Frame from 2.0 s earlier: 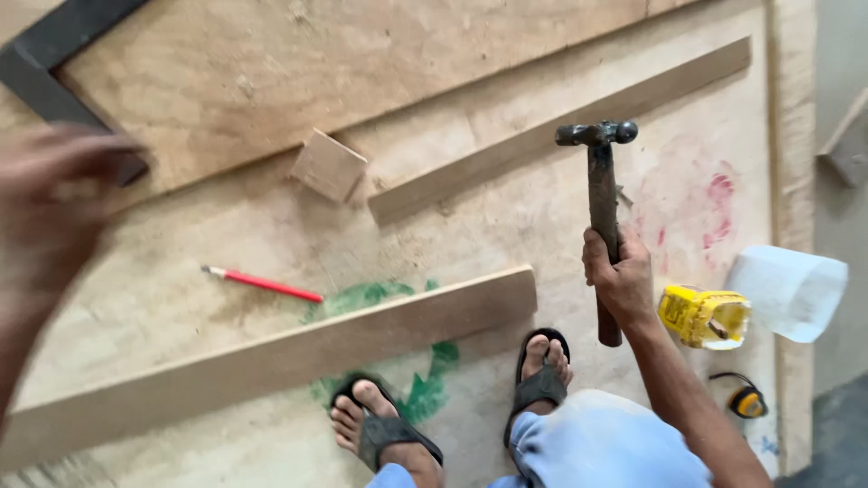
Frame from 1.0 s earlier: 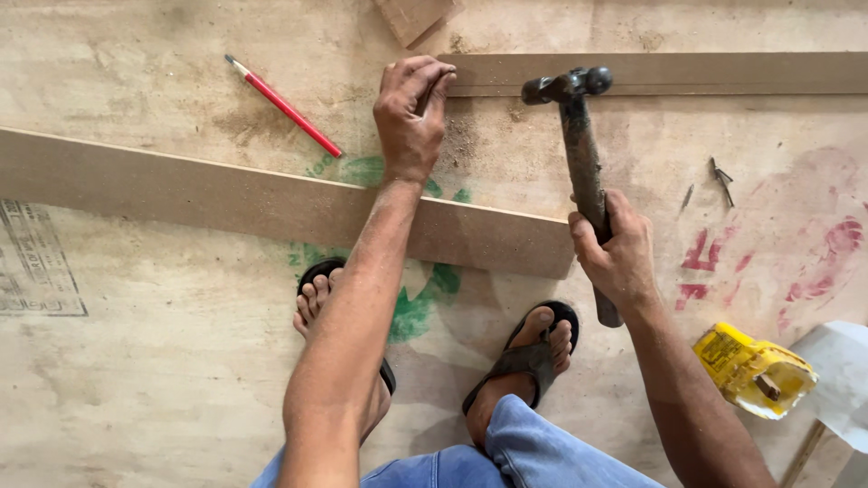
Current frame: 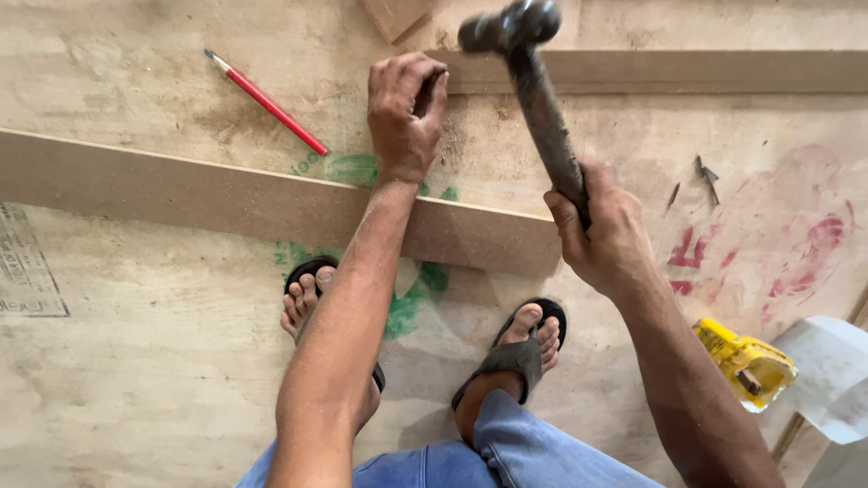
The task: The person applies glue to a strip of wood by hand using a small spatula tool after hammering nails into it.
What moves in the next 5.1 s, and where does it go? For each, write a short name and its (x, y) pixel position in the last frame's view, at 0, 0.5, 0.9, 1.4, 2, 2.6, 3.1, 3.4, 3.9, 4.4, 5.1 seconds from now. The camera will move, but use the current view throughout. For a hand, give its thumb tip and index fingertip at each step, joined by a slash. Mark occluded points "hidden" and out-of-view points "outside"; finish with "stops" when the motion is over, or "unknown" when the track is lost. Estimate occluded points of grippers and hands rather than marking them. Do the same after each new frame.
ball-peen hammer: (547, 125) (513, 124) (512, 134) (646, 195) (759, 249) (811, 263) (744, 257) (729, 260) (728, 288) (727, 290) (710, 287)
narrow wood strip with pencil line: (678, 72) (678, 72) (678, 72) (678, 72) (678, 72) (603, 144) (596, 126) stops
small metal nail: (445, 70) (443, 71) (442, 75) (449, 86) (458, 100) stops
small metal nail: hidden hidden hidden hidden hidden hidden (791, 158) (794, 162) (773, 142) hidden hidden
left hand: (445, 77)/(435, 67) (447, 81)/(436, 72) (443, 83)/(433, 75) (418, 90)/(411, 85) (675, 191)/(691, 182) (523, 114)/(529, 105) (781, 169)/(797, 160) (795, 169)/(812, 159) (774, 148)/(782, 140) unknown
right hand: (556, 198)/(571, 173) (539, 187)/(553, 176) (531, 194)/(544, 190) (626, 247)/(634, 240) (717, 258)/(711, 259) (763, 258)/(756, 259) (710, 255)/(706, 258) (700, 264)/(694, 262) (701, 293)/(696, 291) (697, 296)/(693, 296) (684, 291)/(679, 291)

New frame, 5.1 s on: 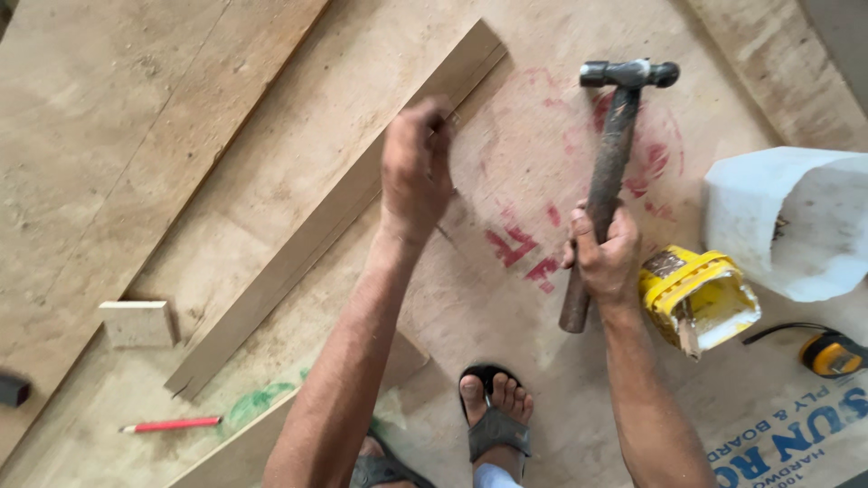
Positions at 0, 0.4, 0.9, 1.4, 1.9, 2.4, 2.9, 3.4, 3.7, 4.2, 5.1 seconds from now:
ball-peen hammer: (606, 176) (575, 112) (575, 105) (571, 100) (572, 97) (572, 89) (547, 116) (561, 117) (589, 154) (581, 223) (503, 267)
small metal nail: hidden (460, 46) (472, 43) (475, 25) (475, 22) (477, 27) (476, 17) (478, 31) (479, 39) stops
left hand: (447, 130)/(453, 119) (461, 58)/(458, 48) (472, 55)/(469, 43) (478, 38)/(472, 27) (479, 39)/(471, 26) (481, 44)/(472, 32) (482, 39)/(474, 25) (466, 51)/(458, 40) (453, 137)/(453, 132) (460, 169)/(461, 158) (336, 200)/(328, 194)
right hand: (575, 213)/(580, 208) (550, 139)/(548, 146) (550, 128)/(547, 133) (548, 121)/(548, 125) (548, 121)/(547, 127) (546, 125)/(547, 127) (548, 170)/(577, 139) (544, 173)/(564, 158) (566, 199)/(586, 185) (555, 265)/(567, 256) (495, 303)/(502, 291)

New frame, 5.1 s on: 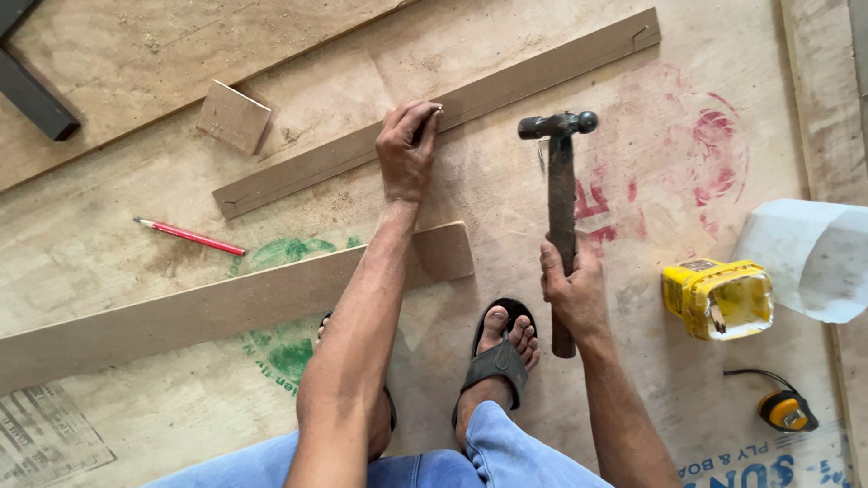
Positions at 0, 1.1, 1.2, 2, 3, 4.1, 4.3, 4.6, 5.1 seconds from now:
ball-peen hammer: (562, 217) (532, 200) (526, 183) (621, 167) (445, 185) (408, 187) (392, 184) stops
small metal nail: (541, 160) (541, 160) (541, 160) (541, 160) (318, 162) (331, 150) (328, 146) (324, 150) (322, 156)
left hand: (438, 114)/(433, 107) (440, 111)/(435, 102) (441, 111)/(435, 103) (517, 130)/(522, 125) (324, 161)/(316, 153) (336, 149)/(329, 145) (336, 150)/(328, 147) (336, 151)/(327, 146) (327, 155)/(319, 150)
right hand: (543, 245)/(547, 242) (523, 229)/(534, 220) (522, 222)/(537, 205) (593, 207)/(607, 208) (448, 221)/(460, 218) (426, 224)/(437, 212) (421, 221)/(429, 197) (417, 216)/(429, 200) (413, 213)/(426, 199)

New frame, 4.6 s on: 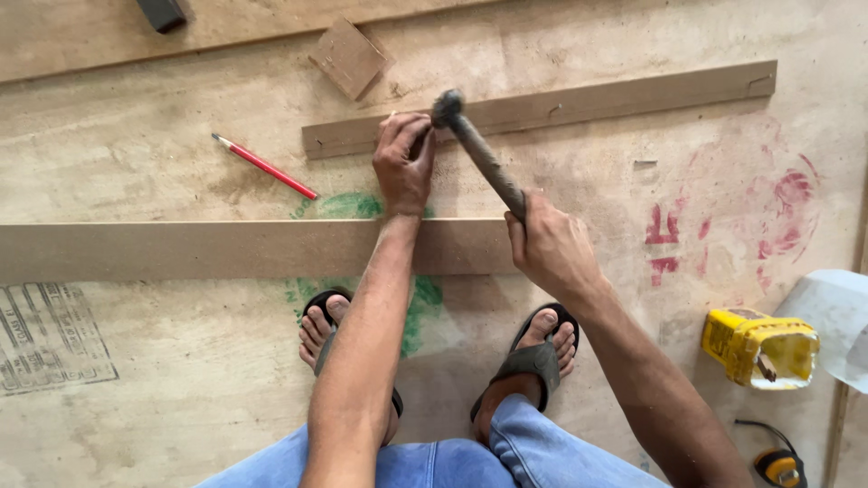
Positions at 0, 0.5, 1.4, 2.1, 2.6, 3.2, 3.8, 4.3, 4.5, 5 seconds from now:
ball-peen hammer: (498, 176) (499, 177) (741, 232) (739, 249) stops
small metal nail: (431, 125) (433, 130) (450, 130) stops
left hand: (437, 129)/(430, 122) (432, 130)/(427, 123) (789, 239)/(815, 228) (681, 219)/(680, 214) (722, 223)/(733, 207) (734, 212)/(760, 178) (733, 211)/(759, 178) (736, 231)/(776, 206) (714, 240)/(751, 214) (731, 266)/(767, 246)
right hand: (514, 215)/(527, 203) (508, 210)/(523, 201) (717, 256)/(734, 257) (840, 328)/(853, 317) outside outside outside (801, 319)/(803, 327) (805, 320)/(799, 326) outside

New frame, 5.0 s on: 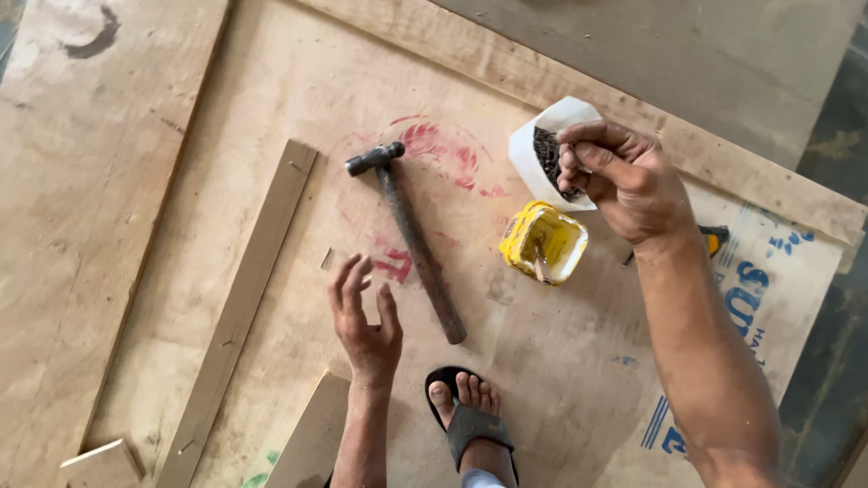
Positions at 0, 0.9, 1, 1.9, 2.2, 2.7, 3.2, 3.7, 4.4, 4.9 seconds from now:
ball-peen hammer: (411, 235) (392, 243) (392, 246) (334, 258) (251, 284) (274, 271) (402, 307) (414, 333) stops
yellow glue tub: (544, 243) (544, 243) (544, 243) (544, 243) (544, 243) (544, 243) (544, 243) (544, 243) (374, 269) (371, 275)
flat glue spatula stick: (540, 262) (540, 262) (540, 262) (540, 262) (540, 262) (540, 262) (540, 262) (540, 262) (394, 363) (503, 314)
small metal nail: (564, 146) (229, 278) (225, 271) (235, 261) (233, 261) (236, 259) (268, 242) stops
left hand: (380, 282)/(364, 259) (258, 268)/(251, 268) (255, 264)/(248, 262) (261, 254)/(251, 253) (261, 255)/(252, 254) (261, 251)/(253, 250) (261, 244)/(250, 242) (390, 267)/(377, 272) (387, 307)/(302, 287) (399, 313)/(335, 294)
right hand: (578, 151)/(566, 138) (402, 278)/(409, 228) (402, 277)/(407, 235) (384, 287)/(384, 252) (331, 301)/(330, 269) (351, 288)/(355, 262) (464, 326)/(470, 293) (509, 281)/(570, 215) (381, 369)/(368, 348) (537, 347)/(557, 317)

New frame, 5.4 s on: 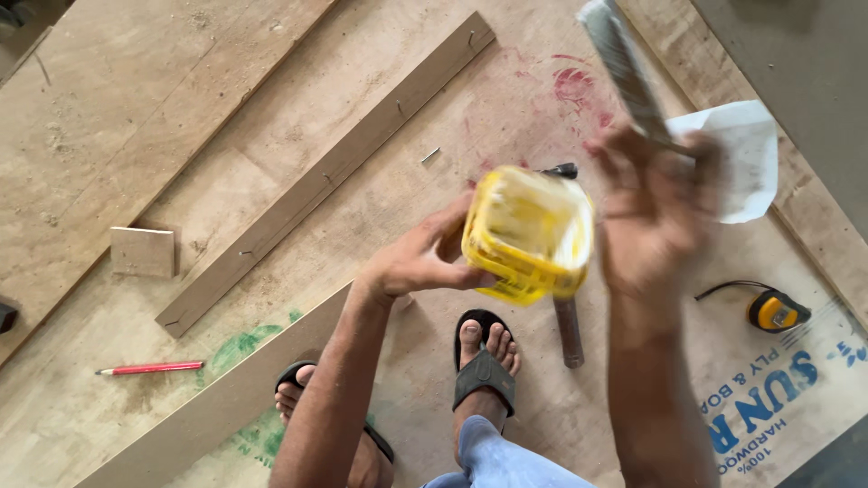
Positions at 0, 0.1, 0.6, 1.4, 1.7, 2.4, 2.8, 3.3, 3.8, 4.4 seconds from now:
yellow glue tub: (528, 235) (528, 235) (519, 219) (440, 210) (440, 203) (409, 194) (417, 197) (428, 196) (430, 195) (379, 151)
flat glue spatula stick: (631, 84) (604, 101) (644, 101) (547, 308) (478, 270) (442, 281) (446, 286) (450, 279) (449, 271) (450, 253)
left hand: (482, 278)/(495, 183) (478, 272)/(501, 199) (511, 286)/(475, 160) (453, 210)/(388, 195) (445, 203)/(393, 193) (424, 193)/(371, 188) (430, 195)/(378, 194) (438, 199)/(394, 192) (438, 203)/(402, 189) (401, 158)/(336, 137)
right hand: (677, 161)/(683, 149) (644, 151)/(638, 139) (671, 169)/(633, 150) (588, 337)/(596, 320) (491, 300)/(481, 249) (465, 334)/(454, 270) (456, 324)/(447, 290) (461, 308)/(447, 285) (467, 291)/(444, 275) (501, 275)/(472, 252)

